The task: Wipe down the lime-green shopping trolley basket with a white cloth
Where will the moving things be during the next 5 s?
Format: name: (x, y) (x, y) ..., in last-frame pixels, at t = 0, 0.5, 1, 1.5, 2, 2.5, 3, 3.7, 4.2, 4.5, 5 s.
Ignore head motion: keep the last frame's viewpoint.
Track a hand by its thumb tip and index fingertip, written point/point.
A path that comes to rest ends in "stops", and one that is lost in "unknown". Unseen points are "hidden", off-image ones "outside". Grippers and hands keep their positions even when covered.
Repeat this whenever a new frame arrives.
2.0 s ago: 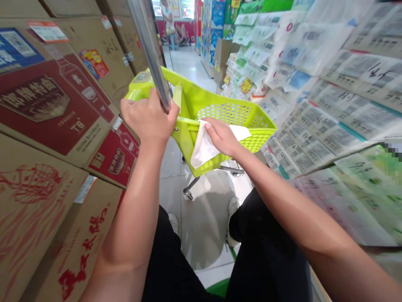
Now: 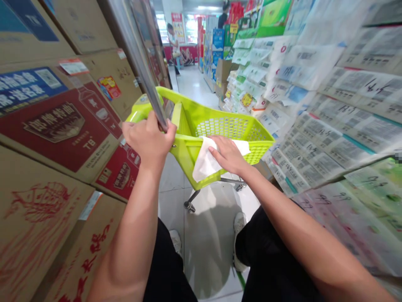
lime-green shopping trolley: (204, 134) (210, 138) (212, 150) (222, 159) (229, 175) (230, 171) (235, 173) (238, 189) (238, 206) stops
white cloth: (212, 158) (254, 159) (227, 174) (232, 182) (265, 183) (229, 192) (245, 190) (279, 194) (251, 168) (260, 177) (252, 181)
left hand: (167, 123)/(161, 123) (169, 127)/(163, 129) (158, 137)/(154, 138) (168, 144)/(161, 145) (169, 149)/(161, 150) (165, 150)/(158, 152) (175, 151)/(168, 150) (171, 154)/(160, 151) (196, 177)/(201, 167) (232, 163)/(237, 148) (243, 162)/(246, 158)
right hand: (207, 149)/(207, 139) (240, 139)/(243, 146) (222, 157)/(221, 155) (216, 154)/(218, 155) (256, 159)/(256, 165) (220, 168)/(221, 168) (228, 166)/(226, 160) (265, 168)/(260, 169) (266, 143)/(248, 151) (253, 149)/(244, 155) (256, 142)/(236, 151)

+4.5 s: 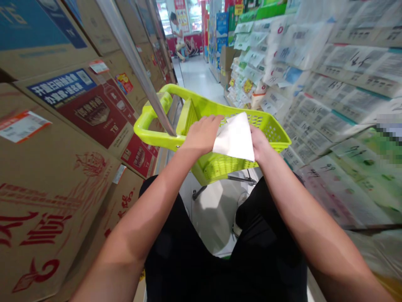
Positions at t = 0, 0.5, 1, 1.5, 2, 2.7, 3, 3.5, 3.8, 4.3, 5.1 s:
white cloth: (236, 138) (230, 141) (223, 134) (236, 123) (238, 166) (252, 157) (249, 154) (243, 155) (243, 158) stops
left hand: (220, 134)/(224, 122) (230, 134)/(233, 131) (215, 121)/(214, 122) (202, 114)/(207, 118) (229, 204)/(225, 176) (204, 156)/(196, 149) (207, 151)/(203, 145) (196, 148)/(190, 143) (196, 150)/(191, 145) (194, 151)/(187, 146) (193, 151)/(185, 145)
right hand: (237, 122)/(231, 129) (235, 114)/(224, 125) (231, 153)/(233, 124) (266, 112)/(260, 111) (278, 133)/(267, 126) (232, 143)/(238, 148) (224, 137)/(228, 147) (229, 150)/(230, 144) (223, 149)/(230, 146) (226, 153)/(233, 149) (229, 143)/(234, 150)

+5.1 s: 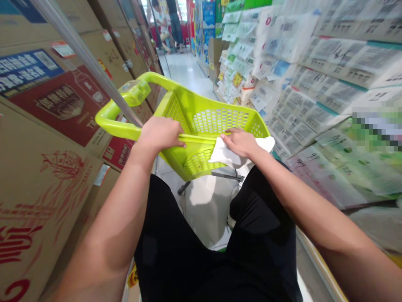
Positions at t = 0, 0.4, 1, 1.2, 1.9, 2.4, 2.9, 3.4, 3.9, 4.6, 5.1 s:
lime-green shopping trolley: (196, 130) (203, 126) (194, 128) (195, 127) (196, 122) (193, 123) (191, 124) (186, 112) (179, 117) (177, 116) (183, 115)
white cloth: (236, 151) (223, 148) (246, 148) (229, 149) (246, 148) (209, 150) (233, 151) (197, 158) (181, 158) (190, 162) (193, 161)
left hand: (185, 145)/(176, 139) (195, 139)/(190, 134) (184, 143)/(176, 135) (186, 141)/(181, 134) (186, 139)/(180, 133) (185, 135)/(181, 132) (177, 132)/(175, 123) (187, 133)/(174, 119) (165, 132)/(165, 127) (162, 142)/(160, 135) (171, 139)/(168, 126)
right hand: (222, 136)/(227, 143) (208, 128)/(215, 138) (244, 132)/(247, 137) (217, 132)/(217, 133) (241, 130)/(247, 140) (202, 130)/(204, 129) (229, 136)/(232, 133) (198, 144)/(199, 131) (193, 152)/(199, 156) (205, 137)/(204, 129) (190, 156)/(199, 154)

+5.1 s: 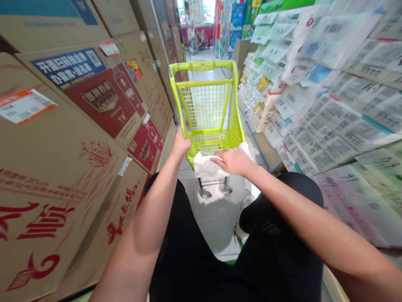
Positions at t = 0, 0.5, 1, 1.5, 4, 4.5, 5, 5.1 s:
lime-green shopping trolley: (209, 117) (214, 120) (224, 123) (231, 125) hidden (227, 138) (223, 145) (224, 145)
white cloth: (214, 165) (212, 169) (220, 179) (224, 184) (224, 192) (226, 211) (236, 219) (230, 205)
left hand: (193, 140)/(191, 127) (199, 141)/(197, 130) (205, 148)/(203, 134) (205, 149)/(204, 136) unknown
right hand: (211, 160)/(219, 159) (204, 164)/(210, 163) (206, 174)/(211, 170) (213, 181)/(218, 176) (216, 191)/(224, 181) (230, 208)/(234, 202) (243, 197)/(240, 183) (241, 185)/(243, 181)

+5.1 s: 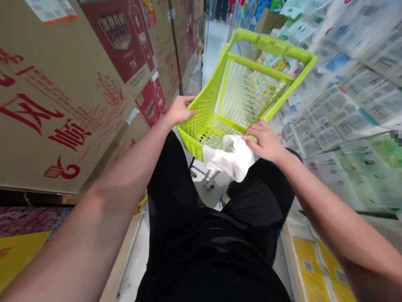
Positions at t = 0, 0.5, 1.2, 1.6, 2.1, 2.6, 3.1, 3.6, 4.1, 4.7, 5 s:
lime-green shopping trolley: (236, 105) (244, 99) (240, 105) (243, 104) (236, 102) (235, 103) (238, 104) (242, 103) (237, 104) (242, 104) (246, 104)
white cloth: (230, 157) (206, 146) (249, 134) (253, 132) (298, 106) (280, 120) (277, 126) (249, 136) (281, 121) (302, 111) (245, 135)
left hand: (196, 113)/(202, 101) (205, 112)/(202, 116) (218, 140)/(216, 134) (211, 123)/(209, 129) (218, 124)/(211, 133) (219, 124)/(212, 121) (211, 125)/(208, 133) (213, 126)/(210, 132) (210, 127)/(207, 133) (208, 124)/(202, 134) (205, 126)/(201, 134)
right hand: (244, 139)/(244, 141) (225, 126)/(223, 135) (272, 93)/(282, 87) (206, 133)/(211, 136) (259, 115)/(260, 117) (250, 113)/(261, 120) (249, 123)/(259, 129) (216, 132)/(223, 140) (248, 122)/(251, 129) (264, 109)/(269, 118) (220, 129)/(226, 133)

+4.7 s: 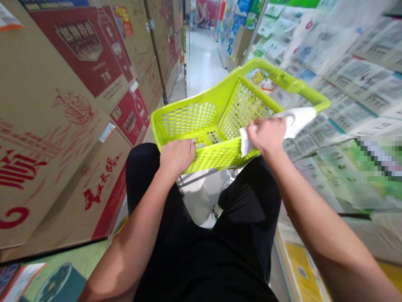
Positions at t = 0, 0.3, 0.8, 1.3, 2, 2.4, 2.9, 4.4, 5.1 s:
lime-green shopping trolley: (226, 120) (230, 120) (231, 117) (230, 119) (226, 117) (231, 120) (232, 119) (229, 106) (218, 106)
white cloth: (283, 126) (232, 150) (245, 145) (290, 125) (287, 123) (249, 144) (286, 126) (275, 118) (249, 126)
left hand: (192, 142)/(188, 150) (190, 144)/(186, 151) (195, 142)/(191, 149) (197, 142)/(193, 149) (187, 139)/(183, 148) (186, 138)/(182, 148) (190, 138)/(186, 146) (219, 98)/(217, 95) (228, 117)/(223, 113)
right hand: (247, 124)/(253, 132) (206, 147)/(212, 149) (216, 140)/(218, 144) (273, 116)/(276, 124) (280, 115)/(282, 122) (230, 139)/(234, 141) (262, 136)/(269, 118) (284, 106)/(281, 101) (255, 120)/(260, 110)

